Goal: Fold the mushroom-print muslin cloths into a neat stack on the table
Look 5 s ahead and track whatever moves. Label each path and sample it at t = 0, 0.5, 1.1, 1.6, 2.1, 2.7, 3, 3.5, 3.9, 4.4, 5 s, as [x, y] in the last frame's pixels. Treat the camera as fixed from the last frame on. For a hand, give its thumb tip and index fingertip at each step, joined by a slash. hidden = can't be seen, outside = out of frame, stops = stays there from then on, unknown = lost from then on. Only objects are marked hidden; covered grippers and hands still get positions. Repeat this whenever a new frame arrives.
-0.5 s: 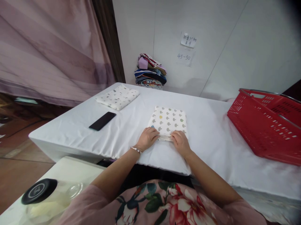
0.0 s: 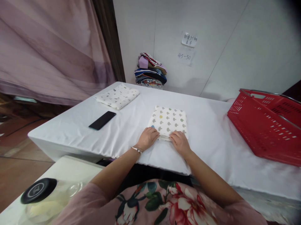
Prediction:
left hand: [159, 135]/[160, 135] [159, 135]/[160, 135] [159, 135]/[159, 135] [159, 136]/[160, 133] [159, 136]/[159, 135] [149, 136]/[151, 129] [147, 135]/[149, 132] [146, 135]/[147, 132] [145, 136]/[146, 134] stops
right hand: [171, 137]/[168, 136] [170, 139]/[169, 137] [170, 138]/[169, 137] [169, 137]/[168, 135] [169, 137]/[167, 135] [164, 137]/[161, 136] [164, 137]/[161, 136] [154, 135]/[151, 133] [150, 135]/[149, 133] stops

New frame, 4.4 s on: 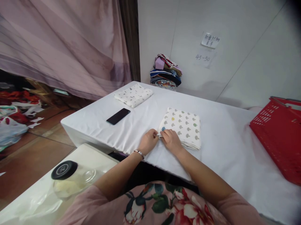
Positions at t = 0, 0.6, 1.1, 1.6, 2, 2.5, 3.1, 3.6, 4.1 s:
right hand: [161, 137]/[160, 133] [160, 135]/[160, 134] [163, 137]/[160, 133] [165, 138]/[163, 138] [166, 137]/[162, 136] [162, 136]/[160, 136] [164, 136]/[161, 138] [162, 138]/[159, 137] [176, 143]/[171, 137]

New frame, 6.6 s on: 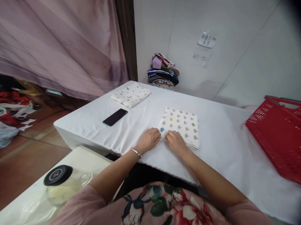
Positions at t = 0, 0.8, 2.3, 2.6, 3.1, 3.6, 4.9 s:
left hand: [160, 137]/[160, 137] [160, 137]/[161, 137] [169, 139]/[171, 137] [177, 140]/[177, 140] [177, 140]/[178, 139] [177, 140]/[178, 139] [180, 141]/[180, 139]
right hand: [167, 138]/[166, 140] [166, 138]/[165, 141] [196, 148]/[192, 145] [193, 145]/[190, 143] [196, 146]/[192, 143] [199, 147]/[194, 148] [190, 143]/[188, 141]

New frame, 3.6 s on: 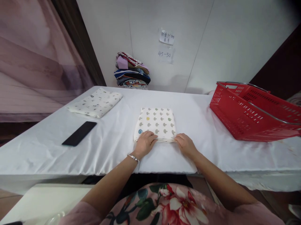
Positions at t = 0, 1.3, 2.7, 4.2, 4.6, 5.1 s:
left hand: [156, 139]/[157, 137] [159, 139]/[160, 137] [159, 141]/[159, 142] [146, 129]/[146, 123] [147, 126]/[147, 121] [150, 117]/[147, 112]
right hand: [177, 139]/[174, 141] [169, 138]/[167, 137] [170, 141]/[166, 141] [156, 125]/[155, 119] [160, 119]/[162, 114] [160, 119]/[162, 114]

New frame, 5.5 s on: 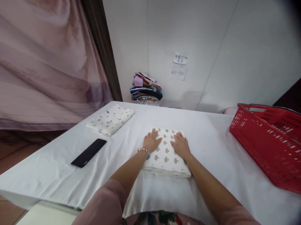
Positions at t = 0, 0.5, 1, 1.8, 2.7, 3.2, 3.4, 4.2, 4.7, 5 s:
folded white mushroom-print muslin cloth: [166, 151] [166, 149] [170, 149] stops
left hand: [161, 138]/[158, 131] [151, 142]/[147, 140] [157, 151]/[152, 148] [155, 132]/[149, 130] [153, 133]/[149, 130] [153, 133]/[149, 130] [153, 133]/[148, 130] [154, 133]/[149, 130] [158, 148]/[151, 144] [160, 157]/[155, 153]
right hand: [172, 141]/[173, 136] [181, 158]/[186, 146] [187, 149]/[185, 138] [170, 160]/[168, 151] [175, 140]/[177, 133] [171, 135]/[173, 128] [169, 136]/[170, 130] [185, 156]/[185, 148] [188, 152]/[193, 145] [188, 153]/[190, 146]

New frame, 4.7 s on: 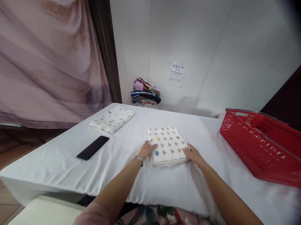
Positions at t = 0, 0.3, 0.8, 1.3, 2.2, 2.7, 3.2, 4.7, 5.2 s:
left hand: [157, 145]/[150, 142] [159, 152]/[154, 150] [157, 154]/[151, 148] [158, 153]/[149, 147] [156, 155]/[154, 151] [160, 164]/[160, 161] [147, 141]/[146, 136] [153, 142]/[156, 138] [152, 144]/[157, 142]
right hand: [183, 149]/[187, 144] [183, 149]/[185, 144] [186, 151]/[187, 146] [187, 150]/[186, 150] [185, 152]/[184, 150] [191, 148]/[192, 143] [163, 165]/[163, 152] [164, 146]/[162, 138] [163, 131]/[165, 127]

